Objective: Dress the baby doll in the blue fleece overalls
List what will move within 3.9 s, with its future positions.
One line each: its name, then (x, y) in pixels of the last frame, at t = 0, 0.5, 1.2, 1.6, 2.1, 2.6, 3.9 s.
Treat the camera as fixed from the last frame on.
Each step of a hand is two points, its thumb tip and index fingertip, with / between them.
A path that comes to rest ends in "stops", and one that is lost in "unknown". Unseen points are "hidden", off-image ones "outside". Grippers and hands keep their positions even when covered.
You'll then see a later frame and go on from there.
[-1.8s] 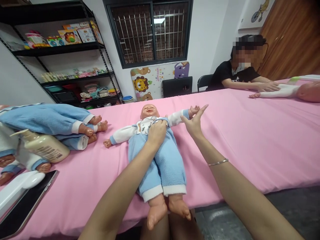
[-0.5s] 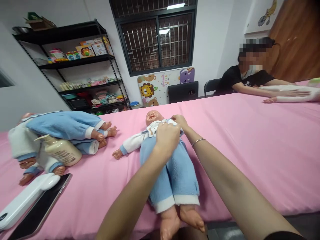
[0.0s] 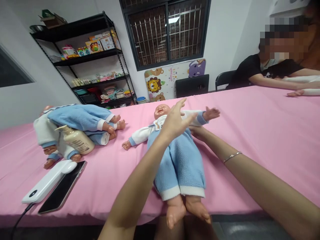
left hand: (193, 114)/(185, 100) (143, 131)/(143, 135) (152, 124)/(153, 125) (148, 126)/(151, 127) (152, 125)/(152, 126) (151, 127)/(152, 126) (154, 123)/(156, 123)

